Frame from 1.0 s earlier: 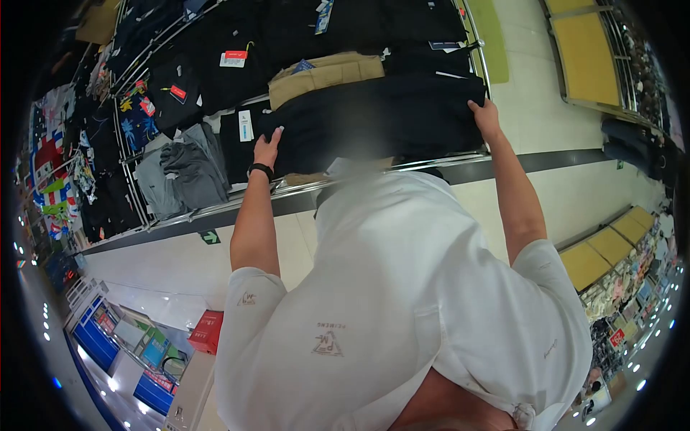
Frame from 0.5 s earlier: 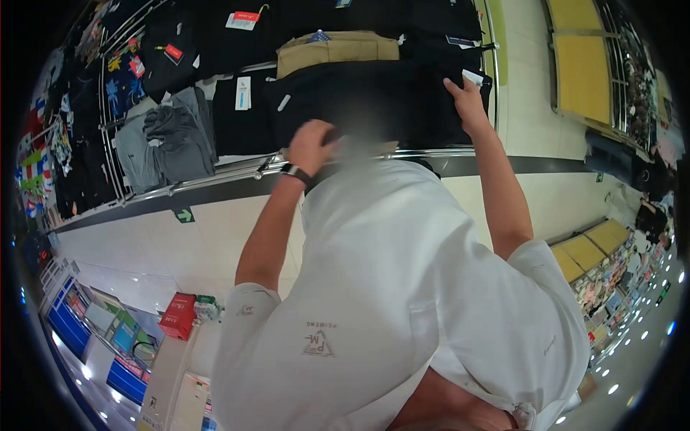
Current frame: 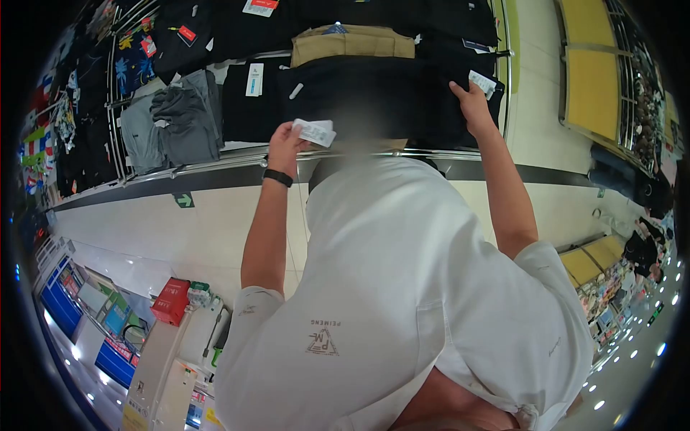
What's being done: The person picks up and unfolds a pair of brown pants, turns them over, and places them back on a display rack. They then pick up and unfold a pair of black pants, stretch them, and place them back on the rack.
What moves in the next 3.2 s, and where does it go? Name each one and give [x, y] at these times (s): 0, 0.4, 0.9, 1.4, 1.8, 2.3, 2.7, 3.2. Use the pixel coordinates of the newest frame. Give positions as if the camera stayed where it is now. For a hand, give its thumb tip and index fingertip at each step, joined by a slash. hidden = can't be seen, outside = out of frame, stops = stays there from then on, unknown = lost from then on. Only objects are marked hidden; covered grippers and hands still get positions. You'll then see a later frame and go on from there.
black pants: [364, 99] [353, 98] [351, 98] stops
left hand: [299, 125]/[301, 124] [267, 123]/[274, 120] [272, 122]/[275, 123] [282, 112]/[269, 108] [293, 103]/[273, 102] [298, 97]/[280, 99] stops
right hand: [452, 82]/[450, 80] [446, 82]/[444, 80] [438, 82]/[438, 79] [342, 110]/[336, 88] [411, 108]/[422, 97] [404, 119]/[425, 104] [406, 126]/[423, 102] [326, 122]/[343, 107]

